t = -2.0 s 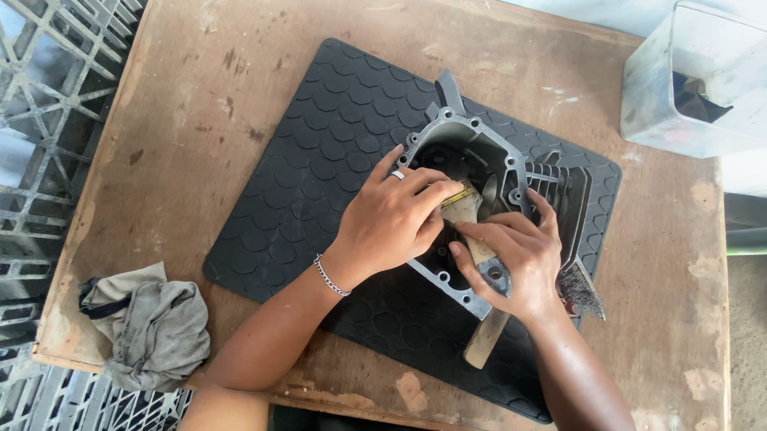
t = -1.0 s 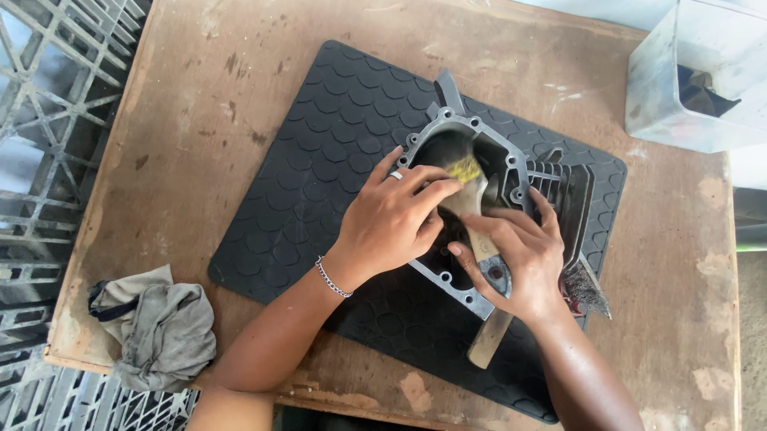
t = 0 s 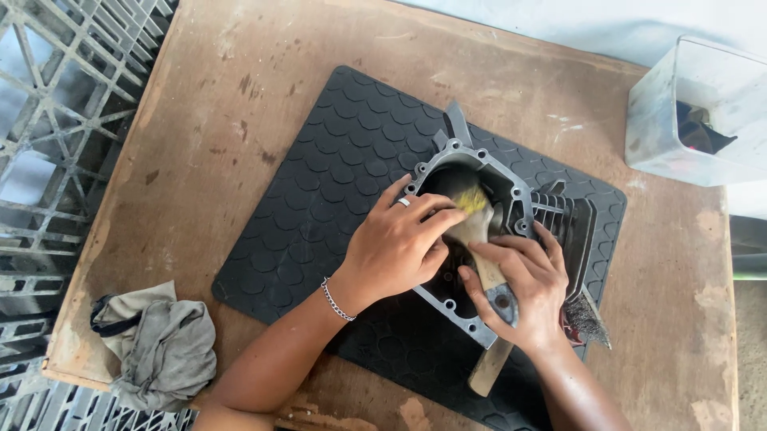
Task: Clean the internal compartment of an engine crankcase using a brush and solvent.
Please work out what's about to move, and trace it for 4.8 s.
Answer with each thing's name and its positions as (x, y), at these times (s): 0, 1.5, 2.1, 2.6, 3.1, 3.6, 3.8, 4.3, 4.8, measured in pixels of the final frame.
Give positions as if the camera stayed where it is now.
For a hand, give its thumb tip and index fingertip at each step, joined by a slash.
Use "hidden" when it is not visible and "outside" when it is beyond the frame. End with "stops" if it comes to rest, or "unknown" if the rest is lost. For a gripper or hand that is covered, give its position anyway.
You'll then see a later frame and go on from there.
wooden-handled paintbrush: (483, 253) (486, 256) (497, 270) (489, 262) (508, 247) (516, 267) (516, 254) (511, 274) (523, 261)
right hand: (464, 271)/(475, 248) (474, 268)/(473, 256) (490, 276)/(488, 274) (481, 267)/(478, 266) (502, 251)/(494, 244) (509, 266)/(503, 270) (505, 255)/(499, 252) (500, 271)/(496, 272) (514, 261)/(511, 258)

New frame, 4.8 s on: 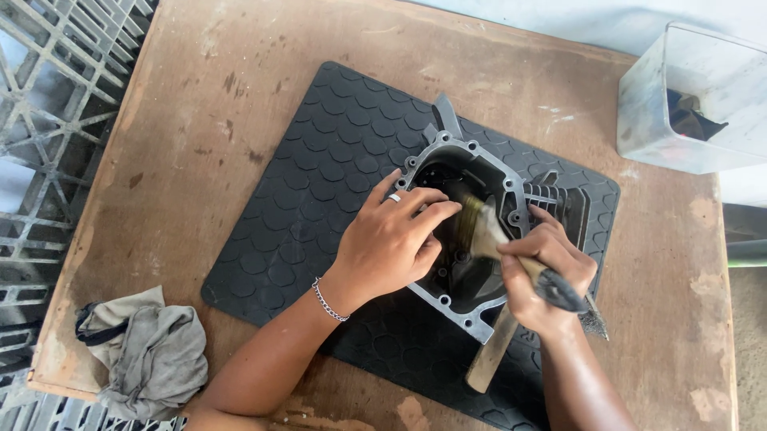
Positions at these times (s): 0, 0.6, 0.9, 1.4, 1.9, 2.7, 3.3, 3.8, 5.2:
wooden-handled paintbrush: (514, 254) (504, 269) (509, 272) (501, 270) (472, 268) (436, 225) (441, 211) (437, 229) (427, 238)
left hand: (425, 231)/(455, 208) (424, 230)/(453, 209) (424, 229)/(453, 208) (444, 254)/(461, 204) (446, 257)/(447, 243) (442, 237)/(446, 215) (435, 225)/(435, 207) (447, 238)/(448, 216) (438, 248)/(450, 212)
right hand: (505, 254)/(502, 252) (493, 254)/(492, 261) (494, 257)/(496, 262) (490, 258)/(487, 264) (459, 278)/(467, 258) (507, 232)/(509, 230) (495, 228)/(499, 226) (495, 228)/(498, 228) (534, 228)/(535, 226)

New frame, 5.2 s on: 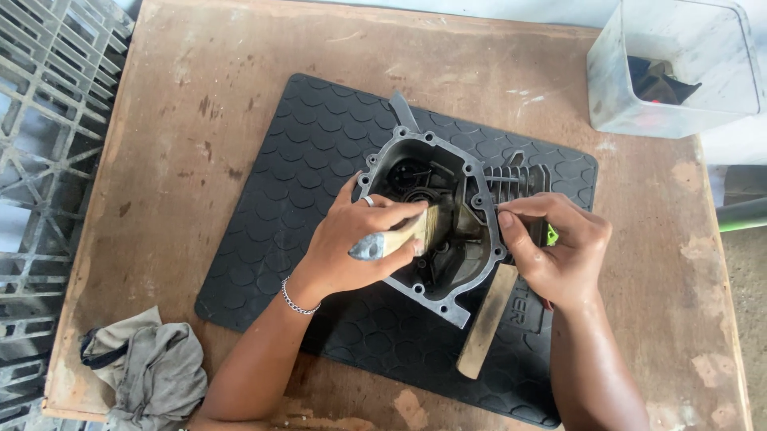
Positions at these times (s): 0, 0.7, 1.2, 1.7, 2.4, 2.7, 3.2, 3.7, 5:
wooden-handled paintbrush: (403, 233) (390, 211) (385, 220) (398, 238) (407, 249) (396, 232) (394, 244) (401, 257) (400, 265)
left hand: (413, 242)/(423, 206) (412, 215)/(416, 177) (404, 226)/(415, 204) (414, 253)/(428, 228) (448, 265)/(468, 233) (445, 237)/(451, 189) (444, 252)/(451, 207) (445, 273)/(458, 246) (447, 291)/(444, 232)
right hand: (505, 212)/(506, 210) (489, 204)/(494, 205) (490, 203)/(495, 204) (490, 203)/(493, 202) (483, 207)/(486, 203) (480, 212)/(483, 206) (486, 209)/(488, 187) (492, 204)/(492, 190) (487, 205)/(485, 198)

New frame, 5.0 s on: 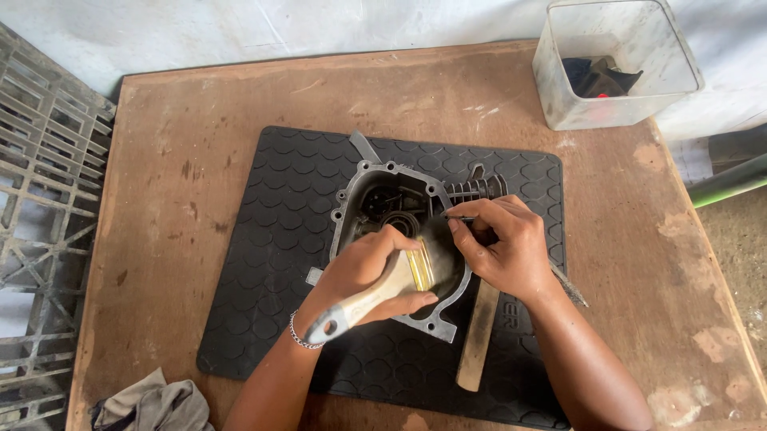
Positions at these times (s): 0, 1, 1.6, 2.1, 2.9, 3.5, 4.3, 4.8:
wooden-handled paintbrush: (381, 287) (376, 282) (375, 277) (376, 279) (375, 277) (369, 264) (365, 262) (378, 273)
left hand: (430, 305)/(417, 250) (427, 283)/(432, 240) (421, 280)/(416, 236) (425, 286)/(425, 252) (432, 291)/(426, 235) (426, 269)/(415, 214) (405, 265)/(415, 234) (416, 276)/(425, 254)
right hand: (456, 218)/(453, 212) (455, 220)/(454, 216) (472, 199)/(460, 189) stops

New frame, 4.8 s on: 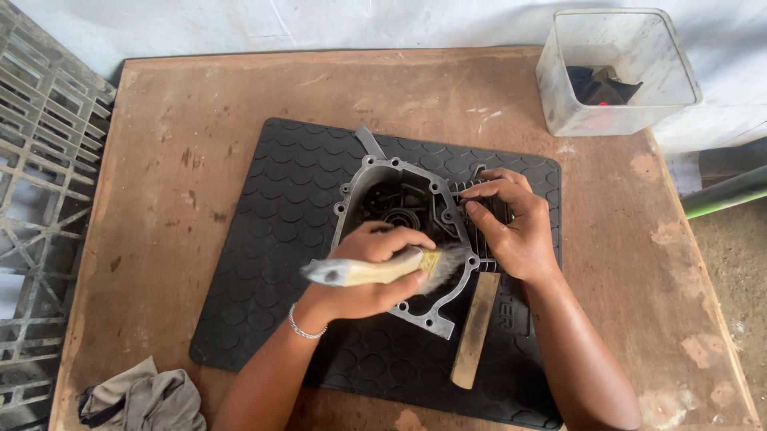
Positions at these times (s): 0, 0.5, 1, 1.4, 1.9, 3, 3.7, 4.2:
wooden-handled paintbrush: (383, 271) (380, 267) (374, 258) (381, 261) (383, 265) (377, 268) (374, 261) (366, 257)
left hand: (421, 275)/(432, 254) (415, 261)/(427, 238) (415, 248)/(418, 223) (420, 257)/(423, 233) (421, 256)/(428, 234) (413, 249)/(418, 228) (416, 246)/(420, 228) (402, 236)/(406, 215)

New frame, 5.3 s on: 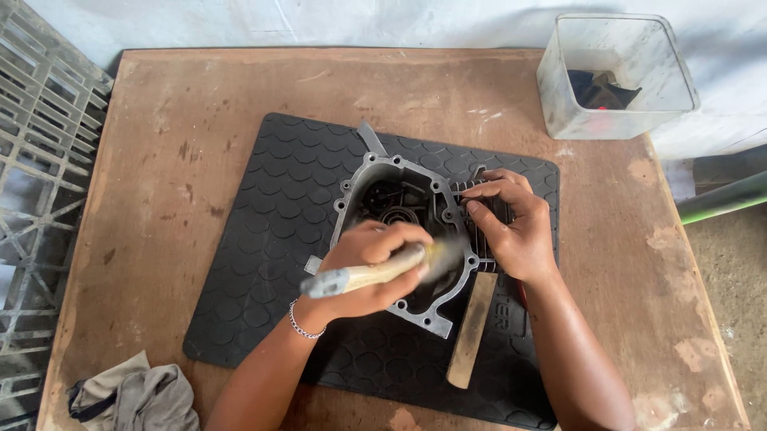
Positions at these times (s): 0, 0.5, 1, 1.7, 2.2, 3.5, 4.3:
wooden-handled paintbrush: (381, 272) (380, 261) (377, 260) (380, 266) (382, 262) (366, 249) (384, 258)
left hand: (422, 268)/(431, 250) (422, 253)/(423, 231) (417, 246)/(418, 223) (421, 260)/(429, 241) (421, 257)/(428, 236) (404, 226)/(404, 204) (419, 242)/(419, 219)

